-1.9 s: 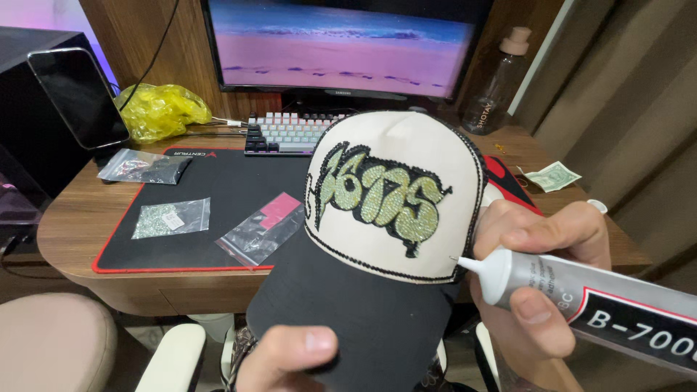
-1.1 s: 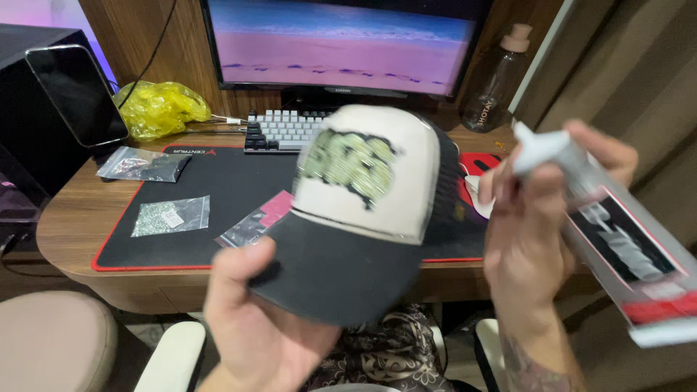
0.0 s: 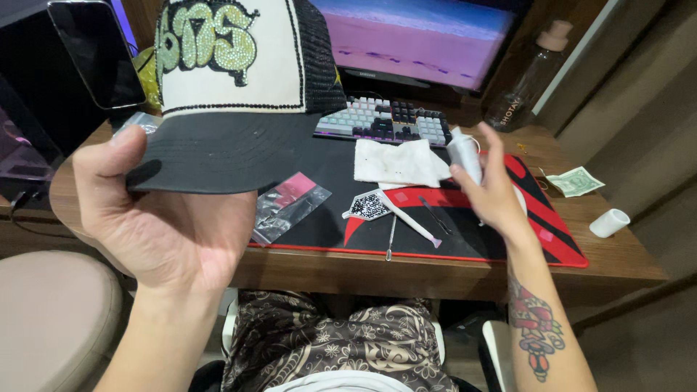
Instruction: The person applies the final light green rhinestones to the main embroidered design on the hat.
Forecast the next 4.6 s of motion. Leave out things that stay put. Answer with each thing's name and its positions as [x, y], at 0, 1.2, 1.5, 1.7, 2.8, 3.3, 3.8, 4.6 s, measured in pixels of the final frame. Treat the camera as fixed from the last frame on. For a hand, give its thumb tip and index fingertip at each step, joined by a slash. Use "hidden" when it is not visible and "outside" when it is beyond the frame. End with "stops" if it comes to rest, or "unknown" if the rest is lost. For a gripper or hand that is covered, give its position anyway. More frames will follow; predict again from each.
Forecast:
black and white rhinestone trucker cap: [237, 93] [261, 100] [270, 103] [272, 106] [289, 116] [363, 174] [398, 228] [401, 228]
B-7000 glue tube: [468, 166] [469, 199] [470, 209] stops
white rhinestone picker pen with pink end: [408, 219] [406, 178] [436, 163] [425, 175] [407, 168] [656, 151] [661, 227] [655, 225]
left hand: [127, 134]/[150, 115] [157, 144]/[187, 107] [165, 147]/[205, 92] [173, 149]/[213, 102] [201, 158]/[242, 109] [285, 203]/[328, 161] [340, 280]/[377, 231] [331, 341]/[350, 313]
right hand: [454, 169]/[480, 127] [416, 177]/[406, 142] [410, 166]/[400, 158] [390, 181]/[397, 179] [383, 187]/[380, 193] [596, 138]/[570, 150] [581, 194]/[557, 199] [571, 193]/[553, 200]

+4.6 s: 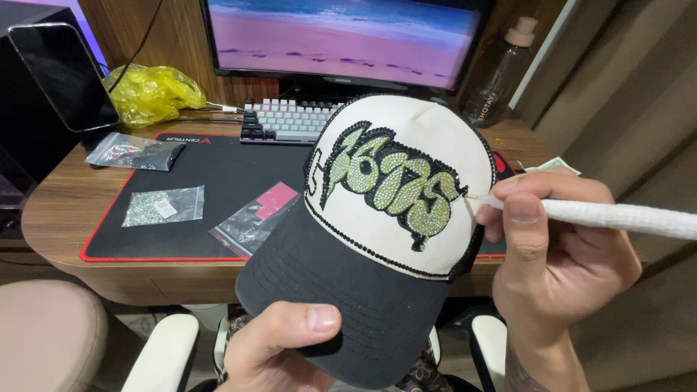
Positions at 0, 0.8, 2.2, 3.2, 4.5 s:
black and white rhinestone trucker cap: [370, 234] [370, 234] [273, 146] [289, 157] [348, 212]
white rhinestone picker pen with pink end: [610, 215] [611, 214] [401, 169] [394, 167] [569, 242]
left hand: [304, 354]/[325, 324] [318, 317]/[341, 292] [188, 182]/[226, 140] [209, 188]/[243, 150] [287, 281]/[324, 221]
right hand: [526, 189]/[513, 196] [520, 188]/[509, 191] [376, 183]/[374, 191] [369, 193]/[384, 208] [480, 203]/[474, 192]

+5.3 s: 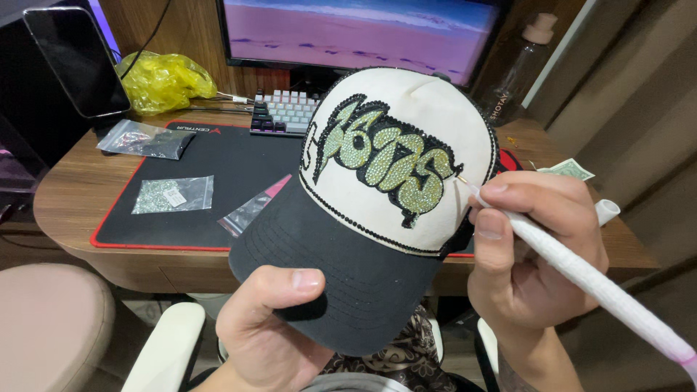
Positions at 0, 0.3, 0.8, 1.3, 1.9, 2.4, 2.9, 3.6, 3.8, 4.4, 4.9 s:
black and white rhinestone trucker cap: [365, 207] [365, 208] [363, 206] [362, 206] [345, 180] [290, 143] [297, 148] [301, 149] stops
white rhinestone picker pen with pink end: [588, 278] [588, 278] [583, 277] [584, 277] [565, 154] [409, 169] [406, 168] [409, 166] [410, 167] [419, 163] [414, 161]
left hand: [303, 278]/[341, 211] [302, 278]/[337, 206] [303, 278]/[339, 210] [302, 275]/[339, 216] [262, 204]/[308, 162] [200, 172]/[237, 141] [212, 178]/[247, 145] [216, 180]/[250, 139] [217, 182]/[251, 145] [223, 181]/[255, 144] [225, 184]/[260, 142]
right hand: [494, 208]/[500, 197] [489, 208]/[497, 196] [485, 206]/[494, 196] [488, 206]/[497, 197] [510, 132]/[508, 132] [383, 181]/[380, 184] [384, 185]/[389, 199] [385, 188]/[391, 199] [387, 187]/[394, 200] [393, 187]/[398, 194] [389, 192]/[399, 203]

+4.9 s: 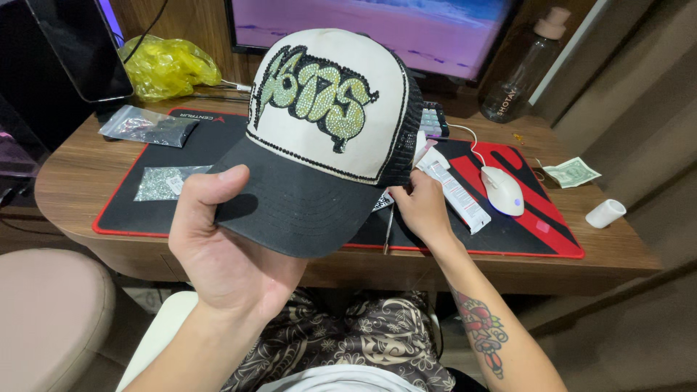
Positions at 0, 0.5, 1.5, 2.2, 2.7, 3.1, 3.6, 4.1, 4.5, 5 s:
black and white rhinestone trucker cap: [316, 142] [314, 145] [371, 203] [371, 205] [369, 201] [287, 133] [292, 135] [295, 137] [295, 137] [331, 164]
white rhinestone picker pen with pink end: [420, 156] [447, 149] [606, 229] [600, 232] [610, 225] [494, 144] [416, 163] [409, 164] [414, 163] [587, 181]
left hand: [235, 171]/[270, 130] [235, 170]/[268, 131] [314, 252]/[346, 211] [314, 258]/[344, 198] [309, 247]/[347, 200] [219, 175]/[241, 124] [229, 180]/[250, 125] [230, 179]/[248, 135] [231, 180]/[249, 130] [285, 208]/[301, 157]
right hand: [394, 186]/[404, 197] [414, 164]/[410, 164] [510, 186]/[506, 184] [504, 188]/[500, 184] [532, 187]/[525, 182] [440, 141]/[434, 148] [392, 175]/[390, 178] [388, 180]/[385, 186] [392, 175]/[389, 179] [502, 168]/[497, 181]

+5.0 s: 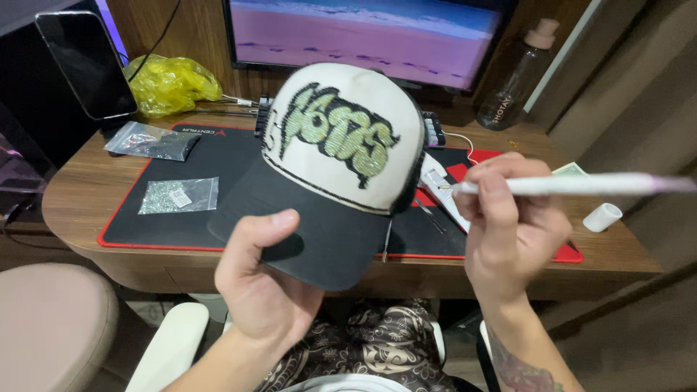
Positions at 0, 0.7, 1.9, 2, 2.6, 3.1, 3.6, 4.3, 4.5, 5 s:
black and white rhinestone trucker cap: [327, 174] [348, 197] [347, 196] [347, 196] [303, 156] [289, 148] [293, 149] [291, 152] [300, 157] [345, 197]
white rhinestone picker pen with pink end: [572, 185] [550, 225] [549, 224] [555, 222] [475, 156] [414, 171] [404, 170] [427, 162] [481, 139] [576, 220]
left hand: [283, 217]/[298, 168] [308, 252]/[328, 204] [306, 252]/[327, 200] [304, 249]/[323, 196] [239, 191]/[255, 141] [219, 183]/[236, 140] [223, 183]/[244, 136] [229, 187]/[240, 150] [242, 188]/[262, 137] [300, 234]/[325, 195]
right hand: [491, 174]/[487, 187] [467, 190]/[460, 181] [467, 189]/[458, 181] [475, 188]/[464, 181] [427, 154]/[425, 154] [388, 184]/[387, 187] [381, 187]/[380, 192] [399, 175]/[397, 178] [441, 151]/[439, 154] [486, 185]/[481, 180]

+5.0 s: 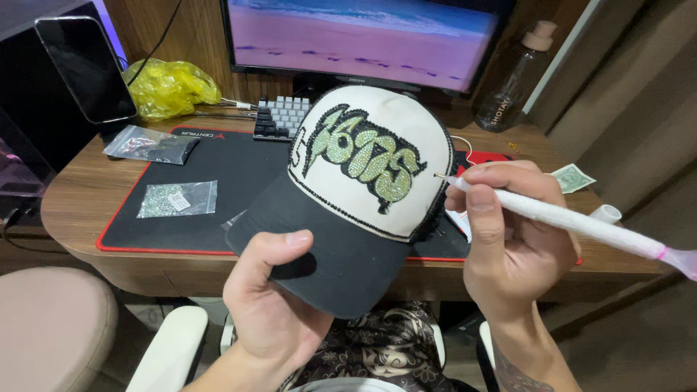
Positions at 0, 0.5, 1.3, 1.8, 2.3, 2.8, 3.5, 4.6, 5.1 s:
black and white rhinestone trucker cap: [343, 199] [350, 207] [350, 206] [351, 206] [350, 206] [349, 206] [347, 207] [347, 199] [295, 157]
white rhinestone picker pen with pink end: [572, 221] [566, 241] [562, 244] [562, 241] [560, 242] [558, 243] [554, 243] [549, 147] [420, 164]
left hand: [298, 236]/[322, 197] [301, 250]/[324, 191] [303, 253]/[326, 193] [303, 257]/[324, 203] [303, 259]/[323, 202] [305, 260]/[325, 203] [305, 258]/[324, 205] [287, 230]/[318, 185] [208, 195]/[245, 149]
right hand: [483, 187]/[477, 181] [470, 199]/[470, 195] [466, 199]/[465, 197] [469, 199]/[469, 198] [465, 200]/[467, 198] [465, 199]/[464, 196] [460, 196]/[459, 193] [506, 131]/[501, 139] [390, 181]/[391, 192]

